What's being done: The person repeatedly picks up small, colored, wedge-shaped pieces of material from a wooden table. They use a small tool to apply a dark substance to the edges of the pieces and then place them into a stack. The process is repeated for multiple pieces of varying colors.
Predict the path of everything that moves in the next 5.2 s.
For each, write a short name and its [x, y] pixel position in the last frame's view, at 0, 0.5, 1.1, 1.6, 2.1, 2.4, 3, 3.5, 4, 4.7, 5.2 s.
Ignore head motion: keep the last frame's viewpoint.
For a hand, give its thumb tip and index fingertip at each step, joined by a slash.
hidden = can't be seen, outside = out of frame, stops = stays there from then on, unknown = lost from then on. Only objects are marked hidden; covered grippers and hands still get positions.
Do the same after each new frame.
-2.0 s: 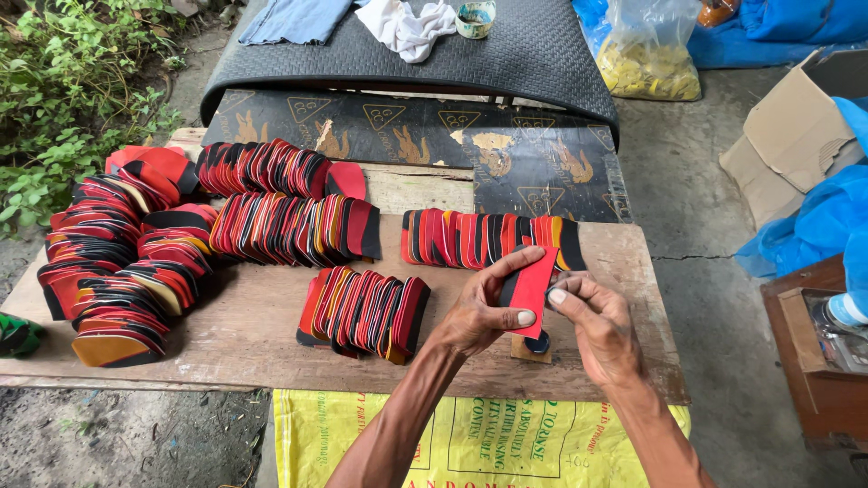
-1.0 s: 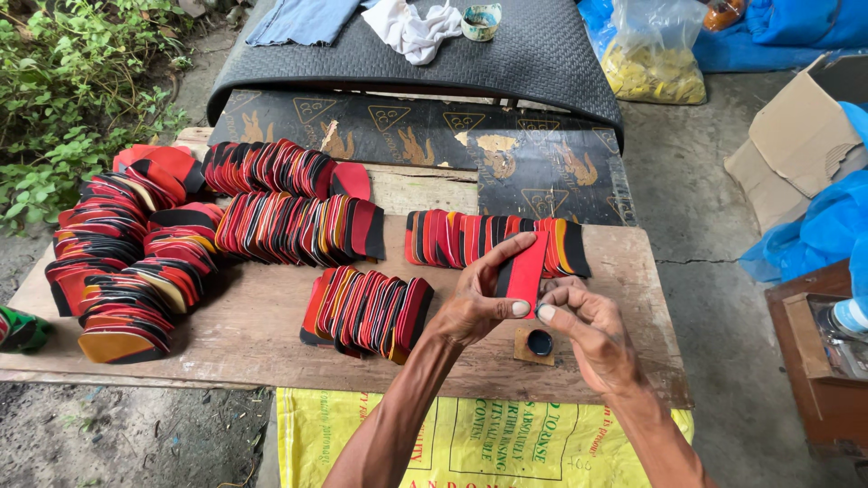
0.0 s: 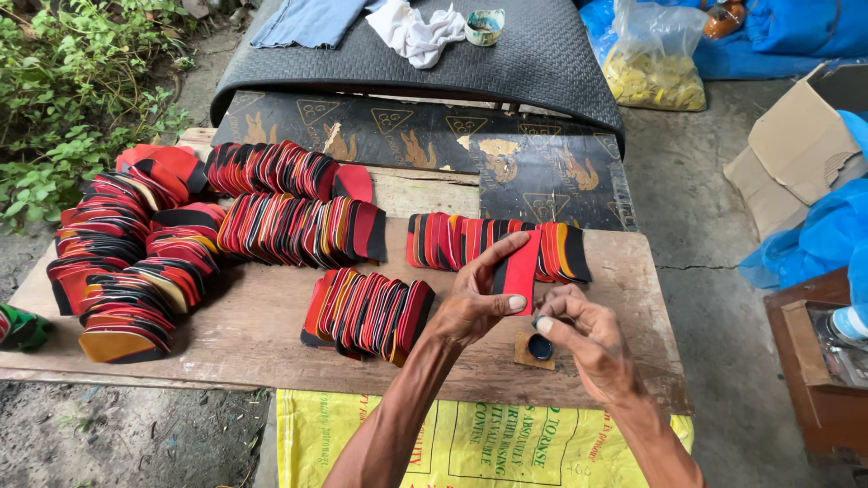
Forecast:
small dark applicator sponge: [537, 321] [549, 286] [569, 265] [554, 283] [545, 306] [568, 309] [581, 328] [582, 328] [561, 337] [539, 338] [542, 339]
red wedge piece with black side: [517, 272] [528, 286] [535, 300] [525, 287] [524, 278] [541, 247] [597, 238] [591, 240] [582, 243] stops
red wedge piece with black band: [415, 321] [415, 321] [415, 321] [415, 321] [415, 321] [415, 321] [415, 321] [415, 321] [415, 321] [441, 301] [475, 293]
left hand: [522, 304]/[527, 237] [527, 323]/[538, 250] [524, 337]/[548, 264] [520, 323]/[535, 249] [523, 313]/[534, 241] [533, 275]/[537, 220] [583, 238]/[577, 225] [581, 258]/[578, 237] [506, 261]/[505, 232] [437, 295]/[450, 269] [481, 290]/[486, 261]
right hand: [545, 327]/[542, 328] [554, 296]/[551, 294] [577, 267]/[576, 263] [564, 289]/[558, 282] [553, 313]/[549, 310] [576, 318]/[575, 312] [586, 331]/[585, 327] [587, 332]/[586, 328] [567, 338]/[569, 334] [551, 340]/[544, 332] [553, 344]/[547, 334]

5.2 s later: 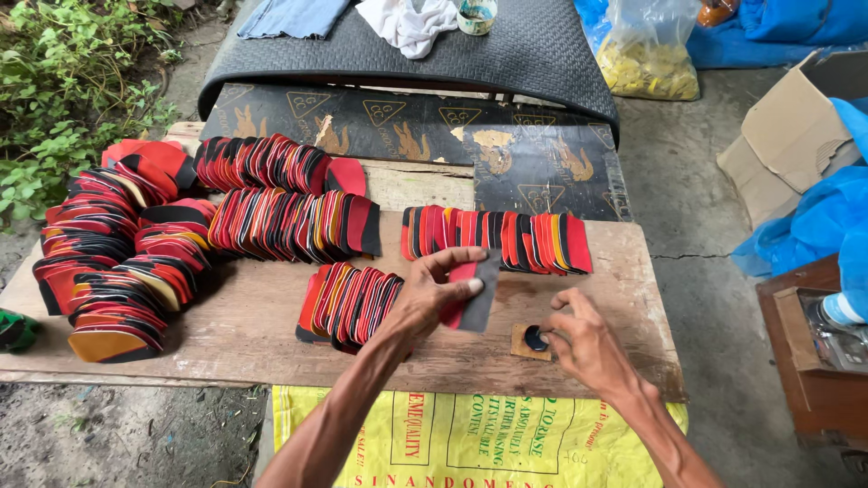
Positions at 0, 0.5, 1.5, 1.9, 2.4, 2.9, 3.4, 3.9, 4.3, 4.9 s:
small dark applicator sponge: [540, 335] [551, 334] [547, 280] [554, 266] [568, 249] [549, 283] [546, 282] [538, 293] stops
red wedge piece with black band: [472, 290] [503, 284] [526, 280] [529, 284] [529, 291] [526, 277] [526, 274] [520, 266] stops
left hand: [478, 287]/[482, 257] [507, 298]/[513, 249] [530, 298]/[537, 241] [529, 304]/[539, 246] [524, 310]/[542, 256] [523, 305]/[536, 239] [522, 307]/[537, 238] [518, 303]/[531, 230] stops
right hand: [551, 340]/[545, 330] [555, 338]/[556, 325] [555, 288]/[553, 285] [562, 274]/[560, 271] [576, 252]/[574, 249] [560, 289]/[557, 286] [555, 290]/[551, 286] [545, 298]/[540, 296] stops

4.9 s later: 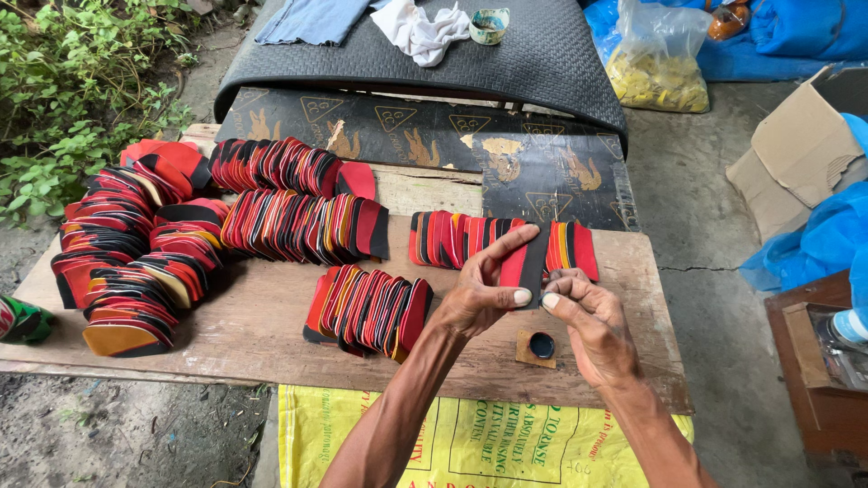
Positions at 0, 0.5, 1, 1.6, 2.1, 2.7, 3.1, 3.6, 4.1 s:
small dark applicator sponge: [545, 297] [549, 332] [543, 337] [560, 284] [546, 297] [550, 296] [559, 270] [553, 282] [569, 262]
red wedge piece with black band: [525, 266] [504, 261] [509, 264] [528, 267] [530, 261] [529, 260] [537, 270] stops
left hand: [525, 298]/[535, 231] [504, 291]/[513, 228] [509, 294]/[519, 231] [524, 302]/[538, 230] [527, 294]/[538, 225] [525, 289]/[535, 224] [530, 305]/[548, 232] stops
right hand: [552, 303]/[549, 300] [552, 331]/[551, 324] [553, 336]/[546, 331] [571, 288]/[566, 282] [553, 303]/[549, 299] [559, 304]/[555, 301] [569, 276]/[568, 271] [560, 290]/[557, 287] [576, 271]/[577, 265]

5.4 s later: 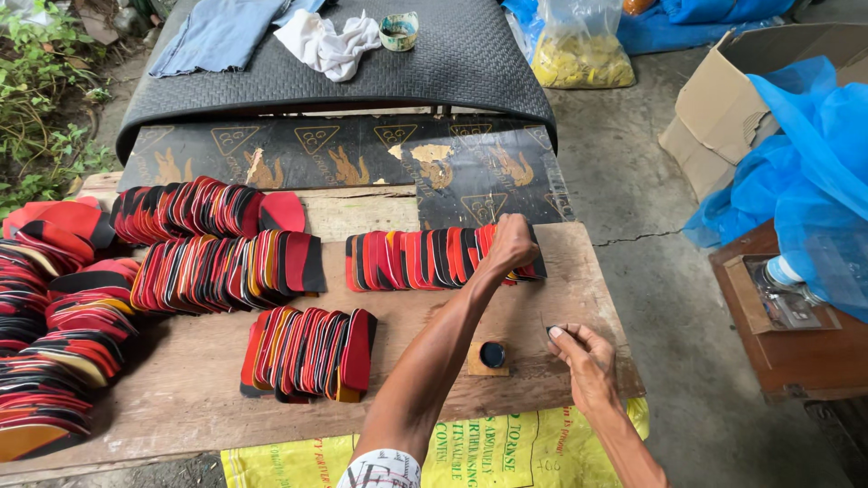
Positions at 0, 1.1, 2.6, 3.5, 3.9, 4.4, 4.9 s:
small dark applicator sponge: [549, 329] [488, 353] [487, 289] [483, 290] [490, 280] [500, 271] [499, 278]
red wedge piece with black band: [533, 253] [461, 276] stops
red wedge piece with black corner: [358, 351] [354, 355] [458, 296] [458, 302] [461, 310] stops
left hand: [525, 241]/[522, 234] [357, 330]/[360, 318] [461, 303]/[464, 251] [463, 310]/[467, 254] [463, 320]/[473, 262] [463, 329]/[477, 267] [468, 328]/[481, 267]
right hand: [557, 333]/[556, 329] [496, 350]/[492, 343] [498, 290]/[492, 287] [490, 293]/[486, 292] [498, 284]/[494, 281] [509, 273]/[506, 266] [505, 278]/[502, 275]

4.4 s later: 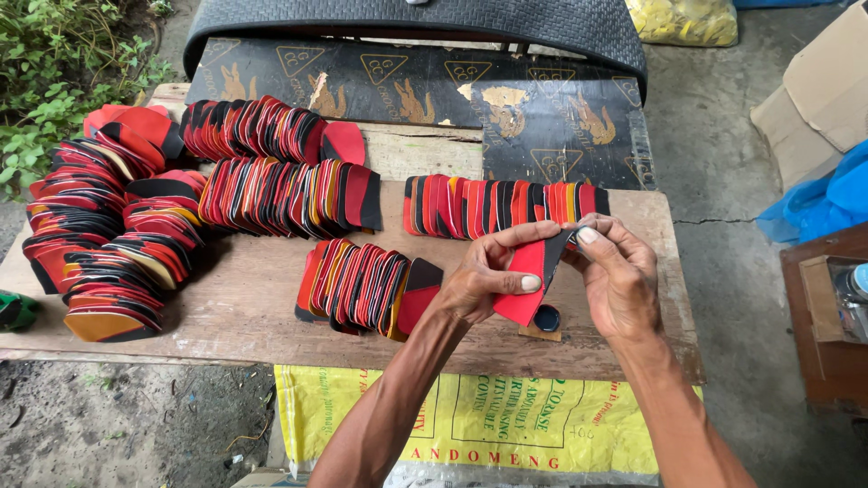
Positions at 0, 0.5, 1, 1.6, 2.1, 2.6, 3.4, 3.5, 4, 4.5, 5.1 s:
small dark applicator sponge: [579, 233] [577, 241] [570, 250] [556, 266] [573, 242] [560, 264] [546, 270] [548, 268] [551, 314] [544, 314] [558, 264]
red wedge piece with black corner: [532, 274] [534, 274] [534, 273] [531, 265] [533, 274] [527, 242] [528, 238] [528, 241] [512, 232] [516, 233] [529, 240]
left hand: [535, 288]/[553, 226] [539, 287]/[557, 227] [538, 283]/[555, 224] [535, 274]/[546, 215] [538, 285]/[554, 224] [524, 263]/[530, 218] [530, 266]/[538, 209] [529, 265]/[537, 208] [517, 255]/[522, 204] [516, 258]/[523, 204] [527, 273]/[540, 208]
right hand: [589, 236]/[587, 229] [585, 241]/[582, 238] [579, 251]/[573, 251] [562, 273]/[559, 267] [580, 246]/[579, 244] [569, 269]/[564, 261] [552, 276]/[550, 273] [555, 275]/[551, 274] [556, 315]/[554, 303] [556, 314]/[548, 309] [568, 267]/[567, 263]

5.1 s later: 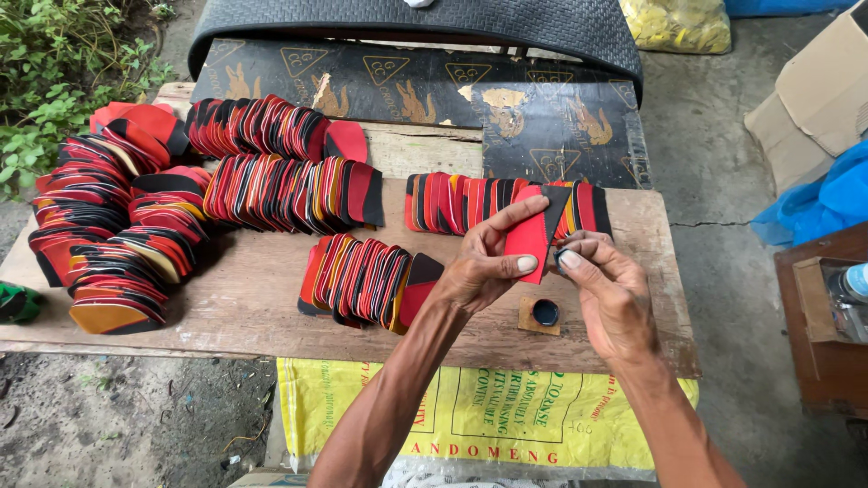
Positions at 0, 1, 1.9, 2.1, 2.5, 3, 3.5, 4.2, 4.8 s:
small dark applicator sponge: [562, 256] [550, 271] [562, 254] [564, 248] [582, 228] [599, 218] [597, 294] [589, 299] [548, 308]
red wedge piece with black corner: [533, 233] [533, 229] [542, 238] [544, 240] [547, 247] [549, 254] [599, 207] [606, 215] [606, 215]
left hand: [532, 264]/[543, 203] [533, 264]/[543, 199] [537, 270]/[552, 206] [536, 272]/[554, 209] [531, 281]/[557, 220] [532, 291]/[559, 232] [592, 204]/[592, 175] [591, 212]/[594, 194] [428, 276]/[426, 266]
right hand: [571, 260]/[570, 256] [557, 278]/[554, 273] [568, 261]/[568, 255] [571, 255]/[570, 251] [590, 231]/[589, 231] [609, 222]/[609, 216] [602, 299]/[602, 295] [592, 307]/[595, 302] [562, 309]/[551, 300]

